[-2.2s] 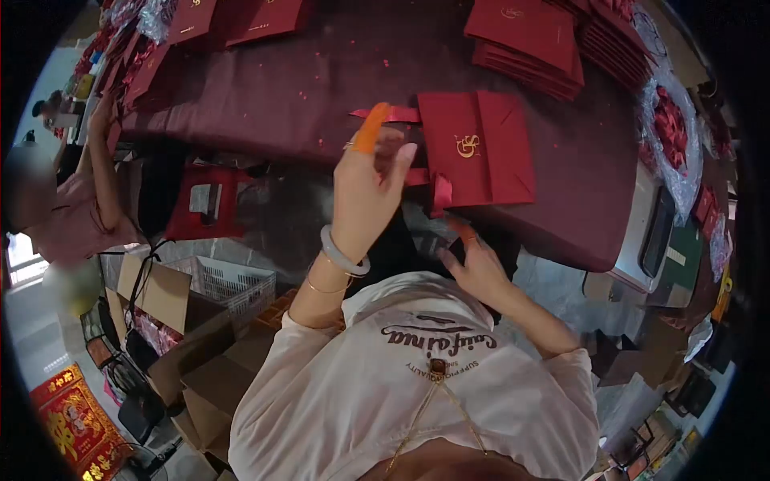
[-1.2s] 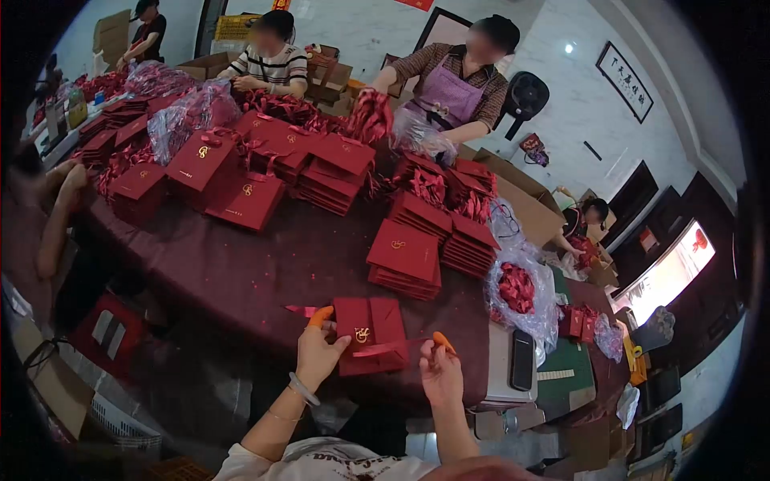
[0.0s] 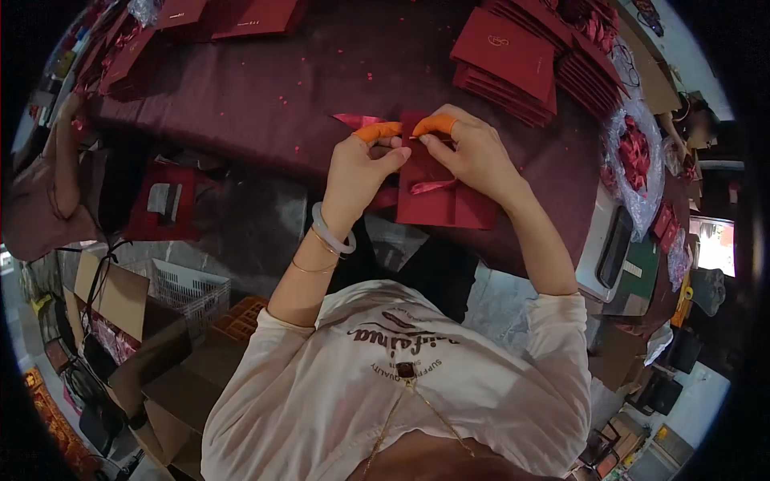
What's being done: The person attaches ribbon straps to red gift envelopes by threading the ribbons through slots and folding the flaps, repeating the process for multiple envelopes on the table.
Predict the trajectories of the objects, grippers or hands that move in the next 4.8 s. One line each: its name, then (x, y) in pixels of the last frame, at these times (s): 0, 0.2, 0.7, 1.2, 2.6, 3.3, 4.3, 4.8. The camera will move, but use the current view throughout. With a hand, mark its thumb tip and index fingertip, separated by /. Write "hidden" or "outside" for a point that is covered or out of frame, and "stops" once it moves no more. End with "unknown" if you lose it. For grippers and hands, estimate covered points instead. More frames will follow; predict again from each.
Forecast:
red gift bag with gold logo: (445, 174) (443, 174) (444, 174) (447, 174) (463, 180) (441, 83) outside outside
red satin ribbon: (433, 185) (429, 186) (427, 186) (423, 187) (402, 166) (360, 78) outside hidden
left hand: (407, 150)/(401, 131) (408, 152)/(401, 130) (405, 152)/(400, 132) (407, 154)/(402, 134) (287, 135)/(281, 117) (369, 108)/(316, 62) outside (305, 14)/outside
right hand: (430, 140)/(426, 132) (425, 138)/(422, 132) (427, 142)/(424, 133) (420, 150)/(415, 134) (440, 108)/(423, 103) (465, 129)/(457, 84) (427, 125)/(410, 123) (429, 125)/(411, 122)

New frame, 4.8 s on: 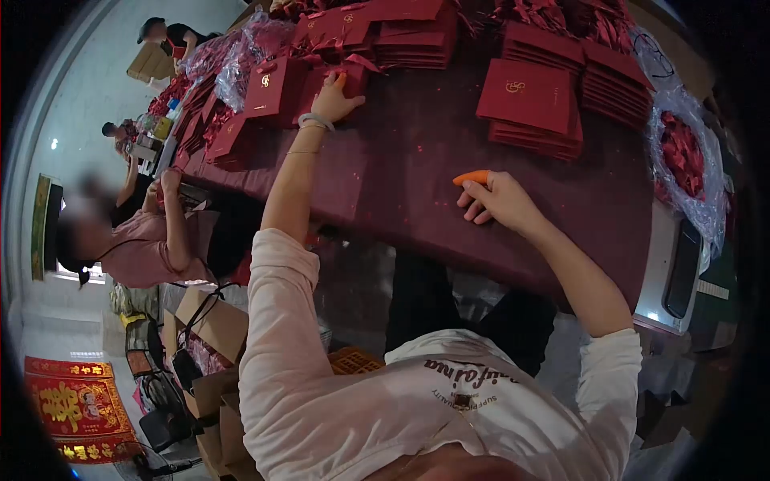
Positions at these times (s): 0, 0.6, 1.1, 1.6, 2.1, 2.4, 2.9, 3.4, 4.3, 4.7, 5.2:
red gift bag with gold logo: (525, 95) (525, 95) (525, 95) (525, 95) (525, 95) (525, 95) (525, 95) (530, 97) (496, 216) (484, 213) (484, 213)
red satin ribbon: hidden hidden hidden hidden hidden hidden hidden hidden hidden (505, 293) (467, 291)
left hand: (363, 99)/(342, 71) (359, 78)/(348, 74) (346, 70)/(341, 66) (367, 77)/(336, 66) (352, 77)/(343, 68) (362, 79)/(351, 76) (356, 69)/(339, 63) (523, 104)/(487, 84) (483, 257)/(476, 229) (481, 264)/(526, 264) (480, 290)/(489, 295)
right hand: (467, 183)/(457, 182) (467, 184)/(458, 183) (466, 184)/(458, 183) (466, 183)/(459, 184) (466, 186)/(459, 187) (465, 187)/(458, 186) (467, 188)/(457, 185) (498, 217)/(492, 195) unknown

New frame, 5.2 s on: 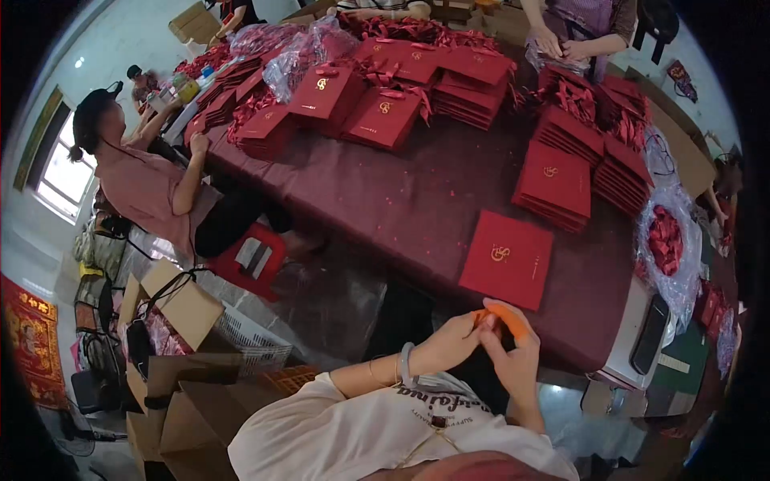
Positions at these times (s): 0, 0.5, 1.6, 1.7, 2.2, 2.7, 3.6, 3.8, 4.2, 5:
red gift bag with gold logo: (507, 259) (507, 259) (507, 254) (503, 253) (504, 250) (499, 250) (500, 253) (500, 255) (497, 257) (490, 256)
red satin ribbon: (479, 322) (484, 320) hidden hidden (489, 296) (483, 306) (487, 296) (492, 300) (498, 302) (483, 281)
left hand: (491, 323)/(493, 330) (493, 341)/(494, 332) (482, 289)/(468, 248) (481, 287)/(463, 255) (470, 291)/(470, 252) (468, 290)/(468, 252) (450, 278)/(463, 256) (456, 270)/(468, 249) (453, 262)/(468, 246) (424, 251)/(422, 227)
right hand: (480, 341)/(491, 312) (486, 327)/(492, 306) (518, 273)/(517, 265) (522, 270)/(521, 263) (480, 270)/(485, 266) (478, 270)/(483, 264) (480, 269)/(482, 261) (483, 264)/(479, 257) (484, 270)/(481, 259) (484, 275)/(479, 255)

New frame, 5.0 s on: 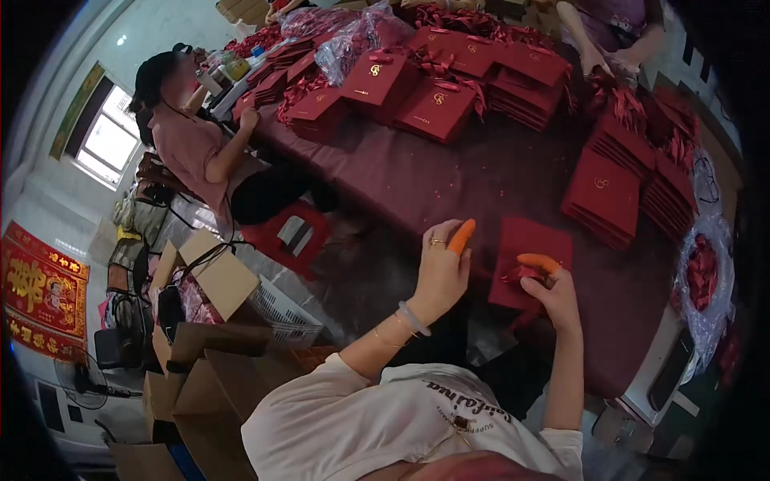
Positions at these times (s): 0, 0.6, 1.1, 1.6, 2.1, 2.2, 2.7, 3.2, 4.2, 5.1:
red gift bag with gold logo: (532, 263) (536, 262) (534, 264) (537, 268) (531, 273) (529, 273) (524, 276) (522, 279) (525, 286) (528, 286)
red satin ribbon: (522, 289) (526, 275) (542, 312) (544, 296) (516, 288) (517, 284) (523, 280) (526, 278) (521, 290) (524, 294)
left hand: (467, 250)/(469, 226) (514, 257)/(503, 221) (501, 257)/(495, 223) (510, 254)/(500, 229) (511, 245)/(504, 231) (510, 245)/(506, 232) (500, 239)/(505, 228) (504, 241)/(506, 229) (506, 257)/(503, 236) (509, 260)/(506, 240)
right hand: (523, 282)/(521, 261) (526, 283)/(529, 254) (573, 352)/(578, 337) (625, 307)/(633, 281) (529, 240)/(530, 230) (528, 234)/(529, 225) (541, 230)/(541, 222) (531, 234)/(532, 229) (521, 250)/(524, 242) (520, 261)/(519, 251)

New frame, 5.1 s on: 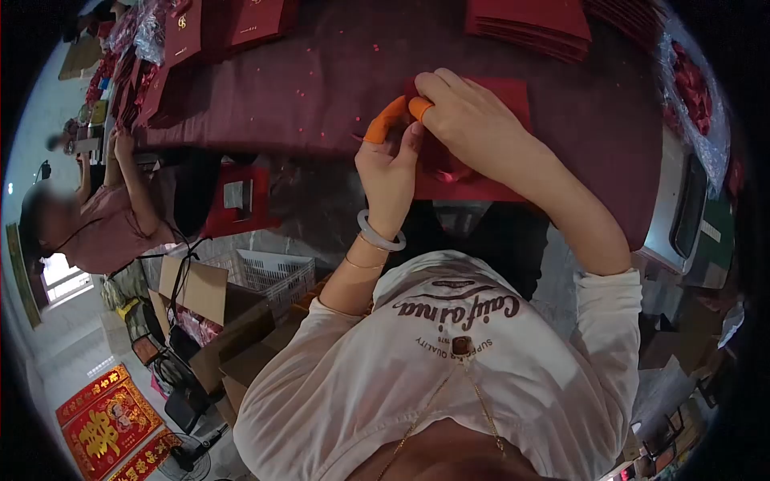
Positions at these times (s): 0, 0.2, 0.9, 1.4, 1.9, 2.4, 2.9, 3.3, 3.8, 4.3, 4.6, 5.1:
red gift bag with gold logo: (469, 142) (469, 140) (471, 145) (468, 145) (471, 141) (468, 141) (481, 99) (488, 94) stops
red satin ribbon: (448, 174) (451, 177) (483, 139) (477, 148) (392, 73) stops
red satin ribbon: hidden hidden hidden hidden hidden hidden hidden hidden (683, 99) (478, 246) (512, 231) (513, 221)
red satin ribbon: hidden hidden hidden hidden hidden hidden hidden hidden (708, 136) (534, 112) (577, 102) (685, 76)
left hand: (419, 126)/(404, 101) (421, 131)/(406, 105) (417, 126)/(397, 100) (388, 123)/(379, 114) (395, 187)/(380, 163) (388, 204)/(364, 170) (422, 105)/(398, 72) (463, 165)/(449, 138) (518, 217)/(540, 205) (484, 173)/(500, 182) (511, 252)/(516, 246) (512, 239)/(521, 237)
right hand: (433, 122)/(426, 109) (424, 112)/(429, 103) (448, 44)/(437, 86) (463, 40)/(440, 73) (457, 43)/(436, 71) (455, 45)/(436, 73) unknown

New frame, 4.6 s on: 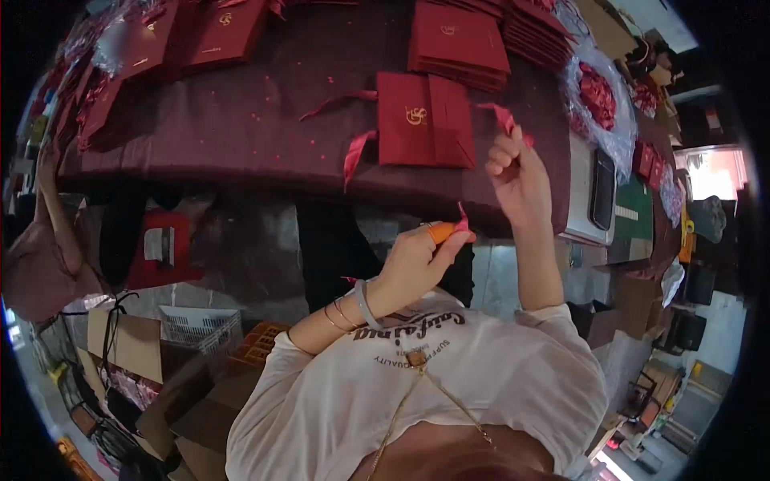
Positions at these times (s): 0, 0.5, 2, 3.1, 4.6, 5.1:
red gift bag with gold logo: (425, 119) (425, 119) (417, 127) (417, 132) stops
red satin ribbon: (461, 225) (459, 217) (480, 196) (432, 201) (405, 163) (434, 174)
red satin ribbon: (503, 118) (589, 88) hidden hidden hidden hidden
left hand: (465, 241)/(465, 239) (465, 229)/(469, 230) (399, 167)/(373, 131) (390, 176)/(377, 138) (323, 205)/(317, 198) (393, 125)/(361, 112)
right hand: (529, 131)/(515, 131) (619, 79)/(605, 76) (438, 127)/(432, 118) (408, 157)/(400, 150) (413, 168)/(399, 144) (452, 156)/(438, 141)

